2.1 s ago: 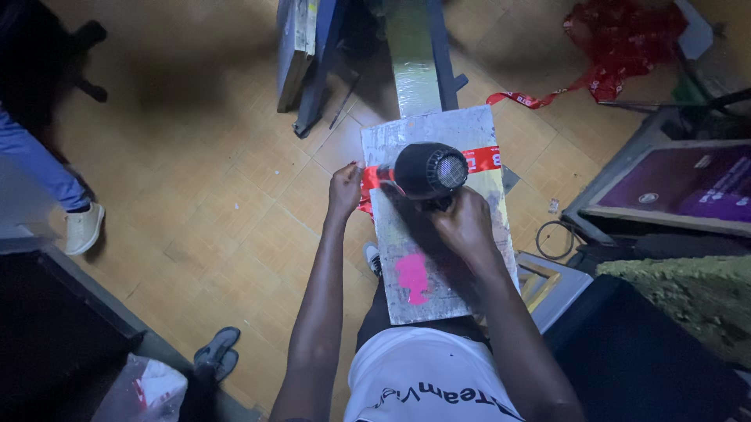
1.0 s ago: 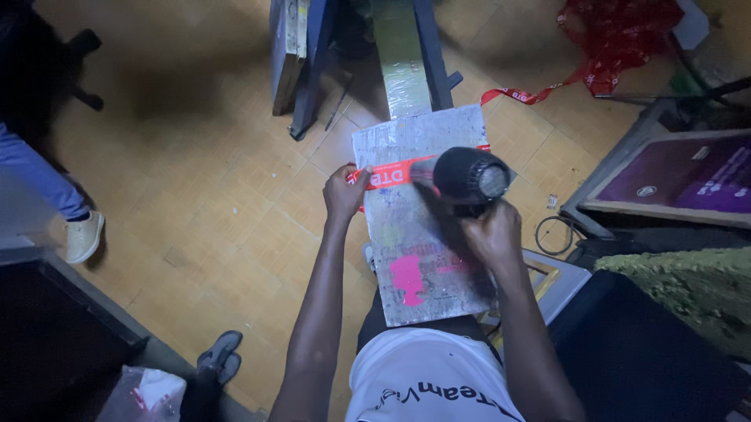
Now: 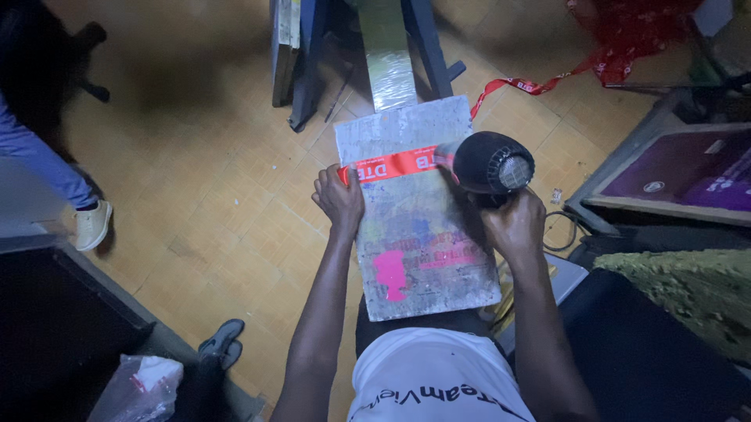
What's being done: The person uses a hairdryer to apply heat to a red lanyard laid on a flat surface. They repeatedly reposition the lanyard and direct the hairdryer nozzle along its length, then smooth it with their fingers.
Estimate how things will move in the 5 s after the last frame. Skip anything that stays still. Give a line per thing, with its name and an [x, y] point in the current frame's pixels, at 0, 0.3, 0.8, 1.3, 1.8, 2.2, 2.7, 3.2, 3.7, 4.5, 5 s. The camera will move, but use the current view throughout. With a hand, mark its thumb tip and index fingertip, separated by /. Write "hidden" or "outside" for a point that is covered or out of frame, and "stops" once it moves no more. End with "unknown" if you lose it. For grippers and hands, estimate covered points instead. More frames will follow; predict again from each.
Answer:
black hairdryer: [489, 165] [501, 171] [482, 170] [476, 154] [505, 164] [464, 171] [478, 156] [407, 173] [419, 170] [430, 172] [475, 170]
red printed lanyard: [406, 164] [411, 162] [407, 164] [409, 163] [411, 163] [407, 164] [411, 164] [451, 156] [383, 173] [389, 169] [410, 164]
right hand: [483, 198]/[497, 200] [498, 199]/[502, 199] [485, 206]/[492, 201] [476, 190]/[484, 189] [493, 196]/[504, 199] [477, 203]/[477, 201] [479, 193]/[486, 192] [425, 210]/[431, 205] [432, 207]/[439, 205] [440, 210]/[447, 210] [475, 212]/[484, 216]

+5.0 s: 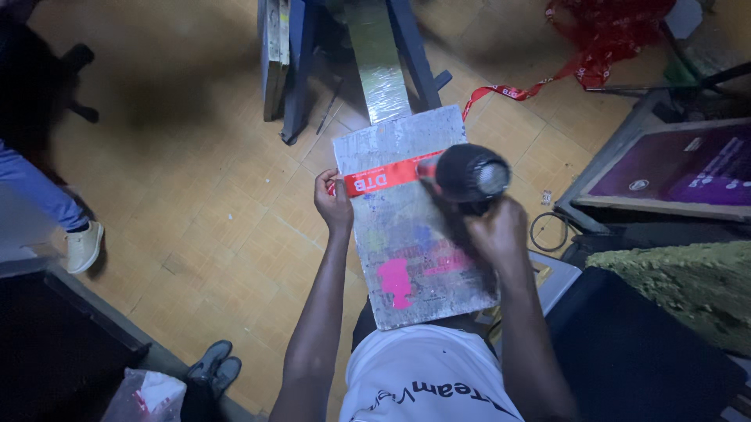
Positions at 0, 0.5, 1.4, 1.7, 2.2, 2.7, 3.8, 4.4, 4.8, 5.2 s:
black hairdryer: [468, 175] [460, 166] [456, 213] [449, 225] [456, 228] stops
left hand: [339, 178]/[335, 171] [343, 180]/[335, 170] [346, 179]/[340, 171] [357, 183]/[352, 184] [349, 194]/[349, 191] [337, 190]/[341, 186] [312, 182]/[314, 176] [337, 181]/[327, 170] [348, 180]/[337, 177] [331, 183]/[328, 182]
right hand: [470, 215]/[479, 218] [463, 199]/[471, 197] [436, 243]/[445, 228] [431, 254]/[448, 252] [463, 179]/[469, 186] [452, 163]/[454, 157] [469, 155]/[459, 151] [468, 158]/[458, 152] [463, 159]/[454, 155] [471, 151]/[462, 149]

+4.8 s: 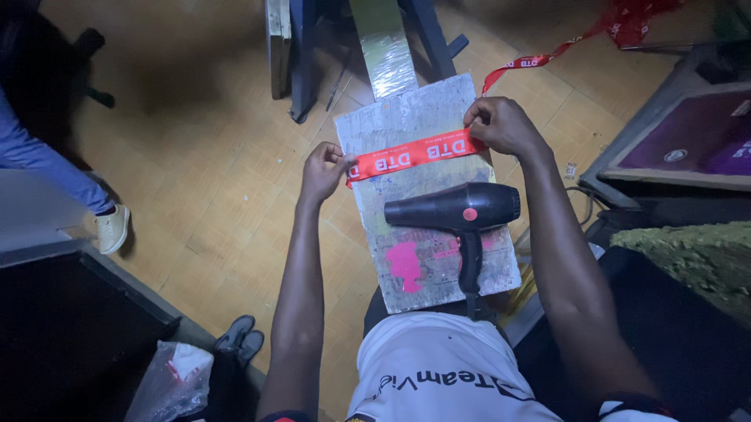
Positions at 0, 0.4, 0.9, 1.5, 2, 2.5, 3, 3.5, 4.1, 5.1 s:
left hand: [354, 158]/[342, 155] [337, 161]/[334, 160] [339, 166]/[340, 166] [338, 165]/[339, 166] [340, 165]/[341, 165] [343, 161]/[345, 161] [348, 160]/[348, 159] [346, 159]/[346, 159] [354, 165]/[351, 163] [353, 162]/[353, 163]
right hand: [475, 132]/[466, 128] [484, 123]/[474, 120] [490, 120]/[481, 111] [485, 117]/[483, 112] [473, 117]/[473, 112] [483, 111]/[479, 109] [487, 108]/[484, 106] [485, 126]/[489, 125] stops

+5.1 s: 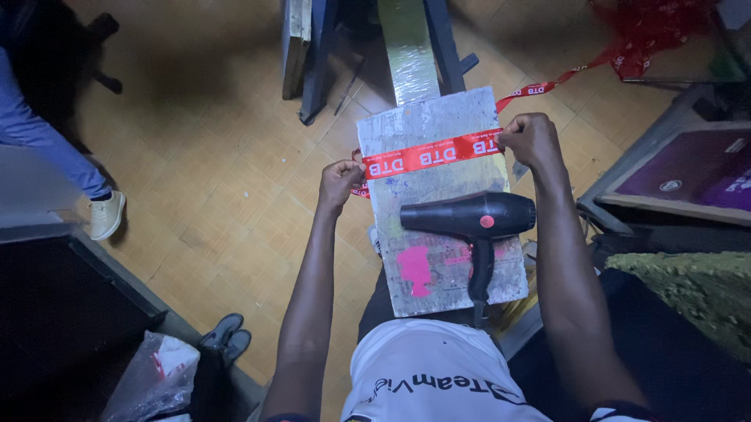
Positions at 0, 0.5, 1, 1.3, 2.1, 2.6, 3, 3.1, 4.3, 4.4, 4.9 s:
black hairdryer: [478, 218] [478, 218] [487, 211] [495, 200] [406, 166] [424, 171] [397, 171] [399, 173] [417, 170] [430, 169] [394, 178]
red printed lanyard: [432, 155] [435, 154] [436, 151] [436, 152] [464, 144] [395, 164] [454, 145] [455, 147] [471, 144] [399, 162] [450, 148]
right hand: [496, 144]/[501, 141] [552, 199]/[545, 234] [470, 234]/[476, 231] [474, 223]/[475, 230] [419, 192]/[426, 194] [435, 198]/[441, 197] [426, 194]/[420, 196] [425, 194]/[422, 195] [438, 198]/[440, 193] [443, 198]/[450, 193] [425, 200]/[421, 199]

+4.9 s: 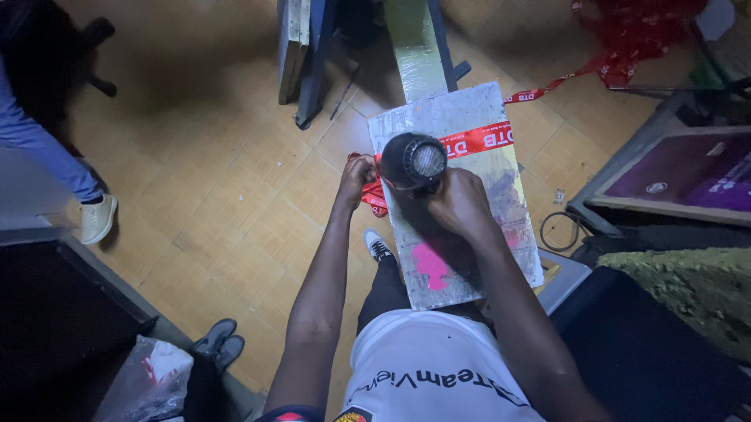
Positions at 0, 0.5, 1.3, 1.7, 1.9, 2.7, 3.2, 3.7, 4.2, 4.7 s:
black hairdryer: [412, 164] [479, 142] [501, 152] [486, 139] [481, 149] [518, 151] [549, 141] [562, 142] [542, 135] [501, 141]
red printed lanyard: [454, 145] [420, 156] [436, 152] [427, 154] [421, 155] [433, 150] [434, 150] [434, 152] [434, 151] [427, 153]
right hand: [436, 191]/[430, 192] [480, 177]/[486, 175] [505, 182]/[510, 187] [486, 167]/[490, 168] [484, 184]/[492, 179] [506, 184]/[519, 177] [534, 162]/[547, 176] [542, 166]/[558, 179] [532, 165]/[541, 176] [496, 171]/[511, 175]

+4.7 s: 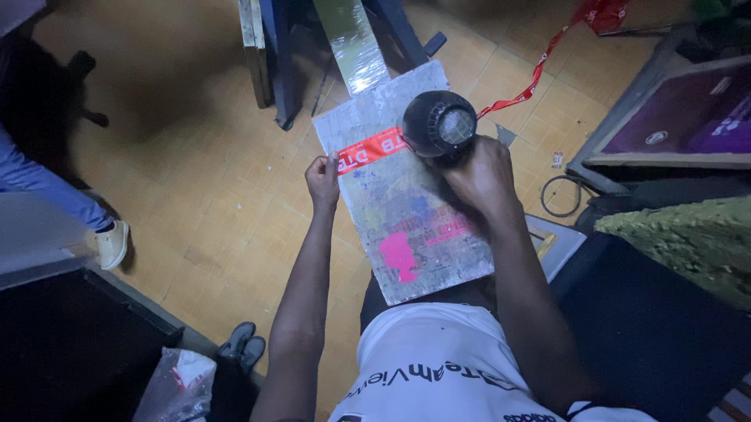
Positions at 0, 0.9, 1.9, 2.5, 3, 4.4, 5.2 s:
black hairdryer: [439, 125] [390, 149] [382, 158] [403, 167] [434, 196] [430, 214] [430, 214]
red printed lanyard: [390, 142] [359, 157] [430, 122] [410, 128] [406, 136] [390, 151] [392, 146]
left hand: [335, 153]/[337, 168] [338, 153]/[338, 169] [324, 151]/[342, 163] [334, 149]/[341, 150] [340, 149]/[343, 155] [324, 164]/[323, 163] [380, 150]/[377, 124]
right hand: [437, 158]/[456, 159] [401, 180]/[409, 178] [392, 191]/[400, 190] [386, 197]/[406, 168] [414, 229]/[422, 239] [443, 122]/[443, 118] [411, 131]/[409, 132]

